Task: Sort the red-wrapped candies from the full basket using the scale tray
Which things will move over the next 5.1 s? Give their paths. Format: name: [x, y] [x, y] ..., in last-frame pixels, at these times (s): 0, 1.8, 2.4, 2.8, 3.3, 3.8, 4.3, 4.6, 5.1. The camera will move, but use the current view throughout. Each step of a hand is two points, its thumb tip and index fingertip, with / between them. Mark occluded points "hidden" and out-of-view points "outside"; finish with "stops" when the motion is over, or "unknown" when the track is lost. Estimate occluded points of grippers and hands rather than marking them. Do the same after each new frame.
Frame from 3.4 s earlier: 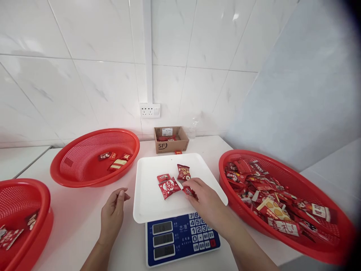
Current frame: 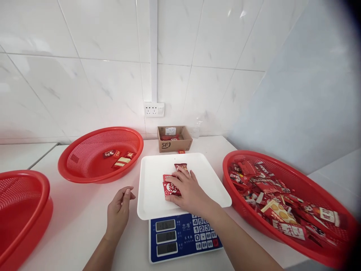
dark red snack packet: [181, 168] [181, 168] [181, 168] [189, 178] [189, 175] [188, 167] [193, 178] [194, 188] [188, 182]
left hand: [129, 190]/[132, 190] [128, 188]/[130, 188] [145, 187]/[144, 185] [193, 184]/[190, 174] [188, 181]/[192, 170] [186, 165]/[191, 159] [190, 180]/[193, 173] [198, 196]/[195, 176] [195, 198]/[196, 179]
right hand: [166, 197]/[164, 180] [252, 228]/[236, 214] [245, 202]/[240, 195] [245, 205]/[240, 196] stops

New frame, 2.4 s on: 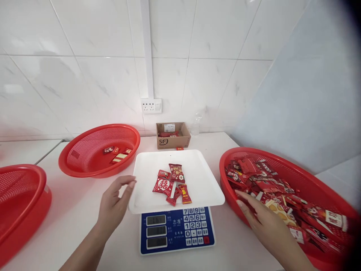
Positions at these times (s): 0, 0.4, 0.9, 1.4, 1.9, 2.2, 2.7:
dark red snack packet: [177, 173] [179, 175] [181, 172] [180, 165] [184, 175] [184, 185] [180, 179]
left hand: [134, 183]/[135, 181] [184, 182]/[183, 171] [180, 178]/[185, 167] [178, 162]/[184, 157] [181, 178]/[184, 171] [186, 193]/[187, 173] [183, 196]/[188, 176]

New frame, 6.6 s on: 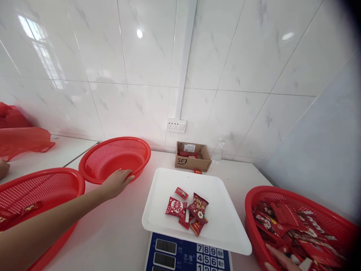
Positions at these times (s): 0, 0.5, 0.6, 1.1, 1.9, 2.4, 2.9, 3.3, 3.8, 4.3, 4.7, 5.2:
dark red snack packet: [198, 206] [198, 206] [198, 206] [198, 206] [198, 206] [198, 206] [198, 206] [200, 195] [164, 172] [141, 157] stops
red packet with white round logo: [175, 207] [175, 207] [175, 207] [182, 214] [138, 171] stops
red candy with white stripe: [185, 218] [185, 218] [185, 218] [185, 218] [185, 218] [185, 218] [185, 218] [185, 218] [185, 218] [179, 218] [179, 209] [206, 231]
small red and yellow candy: [197, 225] [197, 225] [197, 225] [197, 225] [197, 225] [197, 225] [197, 225] [197, 225] [197, 225] [187, 211] [185, 196] [189, 184]
left hand: [134, 174]/[134, 176] [141, 179]/[142, 173] [141, 179]/[142, 172] [183, 222]/[190, 210] [179, 193]/[181, 183] [160, 164]/[157, 168] [196, 206]/[196, 192] [192, 205]/[199, 208] [154, 159]/[157, 159] [191, 220]/[183, 209] [191, 199]/[183, 201] [193, 194]/[192, 191]

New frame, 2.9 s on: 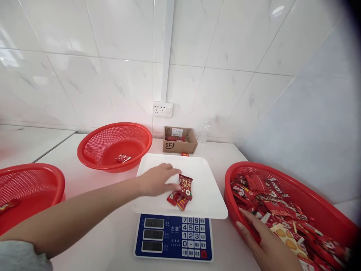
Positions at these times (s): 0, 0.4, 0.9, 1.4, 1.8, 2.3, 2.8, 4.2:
dark red snack packet: [185, 186] [186, 175] [152, 158] [126, 144] stops
red candy with white stripe: [173, 198] [173, 198] [173, 198] [164, 198] [165, 190] [190, 205] [190, 205] hidden
small red and yellow candy: [182, 202] [182, 202] [182, 202] [172, 191] [170, 178] [174, 167] hidden [138, 147]
left hand: [180, 186]/[181, 172] [178, 185]/[184, 187] [138, 145]/[141, 144] [177, 198]/[169, 189] [176, 180]/[169, 182] [178, 175]/[177, 172] [135, 140]/[125, 129] unknown
right hand: [241, 222]/[239, 212] [240, 223]/[240, 212] [242, 224]/[239, 212] [240, 224]/[239, 212] [240, 222]/[239, 211] [242, 223]/[239, 212] [242, 222]/[239, 210] [250, 221]/[241, 206]

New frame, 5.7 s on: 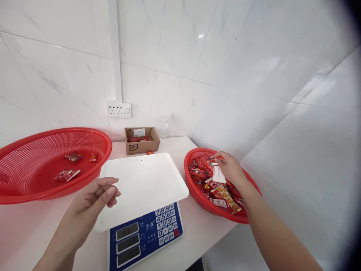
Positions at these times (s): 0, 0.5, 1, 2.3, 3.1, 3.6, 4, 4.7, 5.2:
white packet with red edge: [218, 174] [212, 172] [189, 171] [129, 189] [130, 194] stops
red candy with yellow lettering: hidden hidden hidden [151, 192] [158, 196] stops
red and yellow snack packet: hidden hidden hidden hidden [237, 193] [177, 176] [153, 179] [152, 181] [152, 181]
left hand: [112, 187]/[114, 182] [111, 190]/[114, 183] [125, 195]/[128, 189] [137, 205]/[140, 197] [123, 200]/[123, 198] [123, 197]/[126, 197] [121, 196]/[125, 194] [127, 196]/[128, 193] [117, 225]/[116, 218]
right hand: [216, 159]/[213, 159] [215, 158]/[211, 157] [195, 153]/[193, 151] [142, 194]/[139, 180] [241, 185]/[236, 183] [184, 173]/[178, 171] [164, 178]/[156, 173] [216, 184]/[215, 176] [203, 205]/[196, 191]

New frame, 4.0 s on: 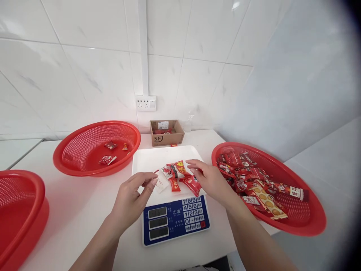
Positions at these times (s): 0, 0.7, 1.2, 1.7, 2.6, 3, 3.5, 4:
left hand: [154, 181]/[157, 179] [158, 182]/[159, 179] [150, 205]/[149, 199] [189, 213]/[183, 191] [141, 232]/[144, 209] [125, 224]/[127, 203] [147, 189]/[148, 176] [122, 210]/[122, 198]
right hand: [192, 169]/[183, 163] [253, 182]/[252, 174] [235, 202]/[226, 187] [237, 200]/[227, 189] [225, 194]/[220, 184] [205, 201]/[199, 194] unknown

